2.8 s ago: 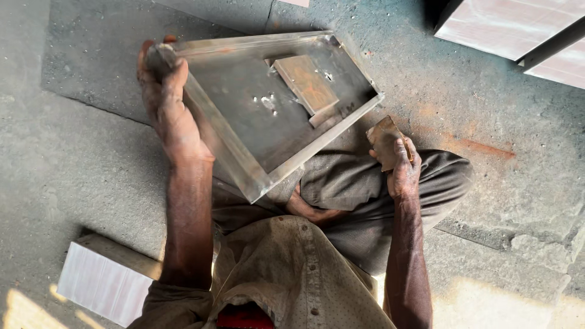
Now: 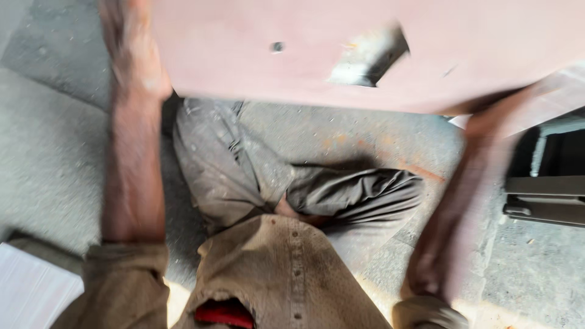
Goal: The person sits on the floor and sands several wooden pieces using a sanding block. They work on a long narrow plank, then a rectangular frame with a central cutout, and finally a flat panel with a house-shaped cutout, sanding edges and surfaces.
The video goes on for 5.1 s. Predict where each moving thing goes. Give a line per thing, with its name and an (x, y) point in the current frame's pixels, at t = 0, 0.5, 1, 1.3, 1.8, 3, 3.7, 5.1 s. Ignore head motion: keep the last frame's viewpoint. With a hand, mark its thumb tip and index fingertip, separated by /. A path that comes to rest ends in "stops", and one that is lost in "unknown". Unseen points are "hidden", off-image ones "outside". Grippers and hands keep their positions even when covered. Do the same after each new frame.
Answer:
pink metal panel with house-shaped cutout: (338, 46) (280, 188) (270, 196) (319, 102) (378, 81) (294, 122) (288, 129) (300, 122)
brown sandpaper piece: hidden (352, 123) (353, 124) (449, 130) outside (376, 149) (300, 155) (240, 87)
left hand: outside (264, 221)/(261, 215) (218, 215)/(209, 209) (129, 101)/(142, 72) (227, 116)/(251, 105) (223, 108)/(219, 107) (192, 119)/(212, 119) (223, 118)/(243, 117)
right hand: (551, 59)/(541, 50) (372, 146)/(347, 144) (365, 139)/(340, 134) (531, 93)/(535, 82) outside (378, 156)/(389, 137) (294, 161)/(299, 135) (231, 115)/(242, 73)

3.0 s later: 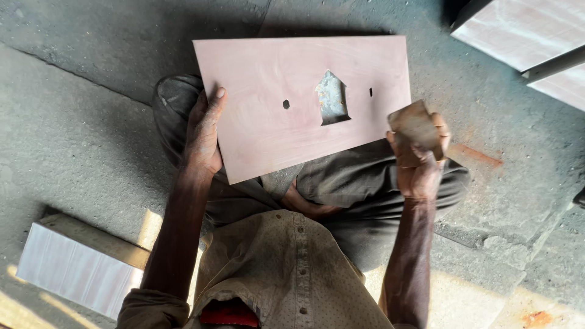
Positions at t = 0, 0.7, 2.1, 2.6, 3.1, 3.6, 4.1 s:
pink metal panel with house-shaped cutout: (309, 101) (304, 107) (316, 102) (310, 103) (308, 108) (306, 109) (297, 111)
brown sandpaper piece: (413, 133) (312, 148) (237, 64) (292, 122) hidden hidden hidden
left hand: (219, 94)/(221, 82) (187, 105)/(214, 97) (224, 99)/(251, 92) (216, 104)/(248, 96) (216, 113)/(244, 103) (205, 122)/(231, 110) (194, 111)/(227, 106)
right hand: (414, 143)/(434, 117) (305, 155)/(312, 124) (229, 100)/(240, 43) (285, 133)/(298, 98) (286, 155)/(312, 121) (284, 177)/(310, 143) (293, 207)/(305, 169)

